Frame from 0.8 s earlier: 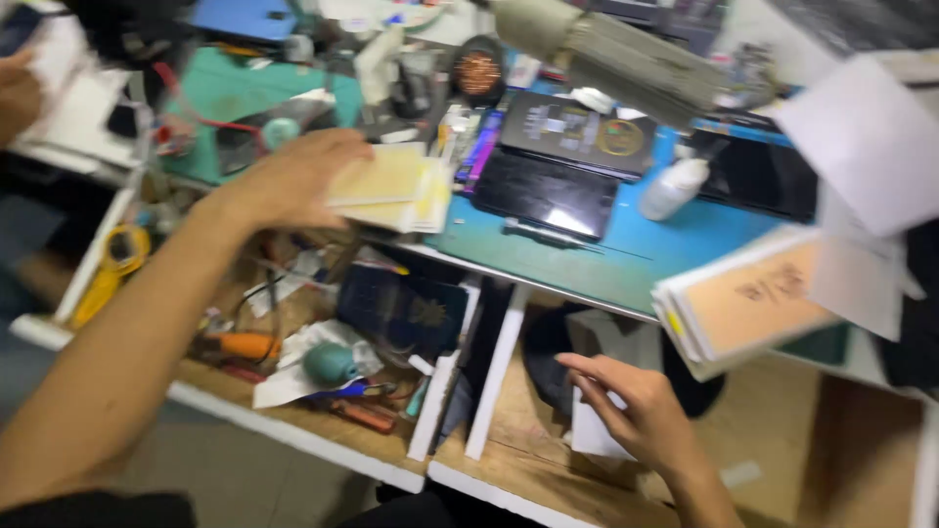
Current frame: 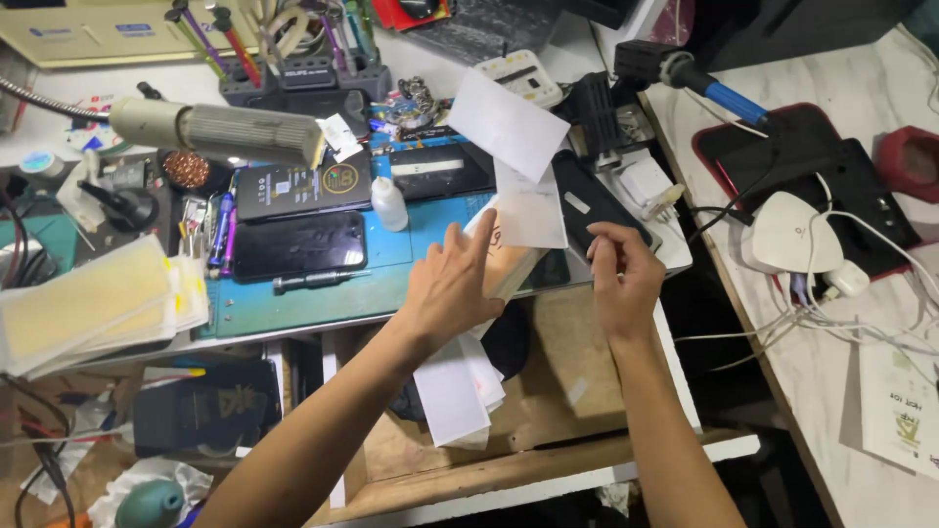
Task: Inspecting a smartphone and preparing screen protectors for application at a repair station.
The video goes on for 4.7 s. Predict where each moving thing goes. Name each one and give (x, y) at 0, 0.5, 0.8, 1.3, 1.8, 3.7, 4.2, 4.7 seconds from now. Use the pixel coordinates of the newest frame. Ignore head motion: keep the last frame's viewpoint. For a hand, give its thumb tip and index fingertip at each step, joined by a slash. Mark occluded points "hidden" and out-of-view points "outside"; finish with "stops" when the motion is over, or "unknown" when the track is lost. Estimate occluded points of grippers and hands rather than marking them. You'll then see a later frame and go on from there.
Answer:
stack of orange screen protector packets marked Y91: (499, 261) (502, 265) (507, 254) (507, 261) (499, 271) (342, 383) (321, 358) (315, 381)
stack of yellow screen protector sheets: (95, 305) (95, 305) (95, 305) (95, 305) (95, 305) (95, 305) (95, 305) (140, 305)
left hand: (498, 314)/(492, 213) (496, 300)/(488, 203) (516, 304)/(482, 204) (506, 325)/(481, 212) (216, 315)/(224, 257) (318, 429)/(366, 363) (197, 391)/(184, 293) (132, 360)/(128, 266)
right hand: (602, 241)/(589, 231) (517, 331)/(500, 322) (507, 323)/(491, 310) (533, 282)/(503, 282) (513, 299)/(496, 305) (348, 393)/(305, 376) (326, 347)/(315, 332) (329, 364)/(308, 353)

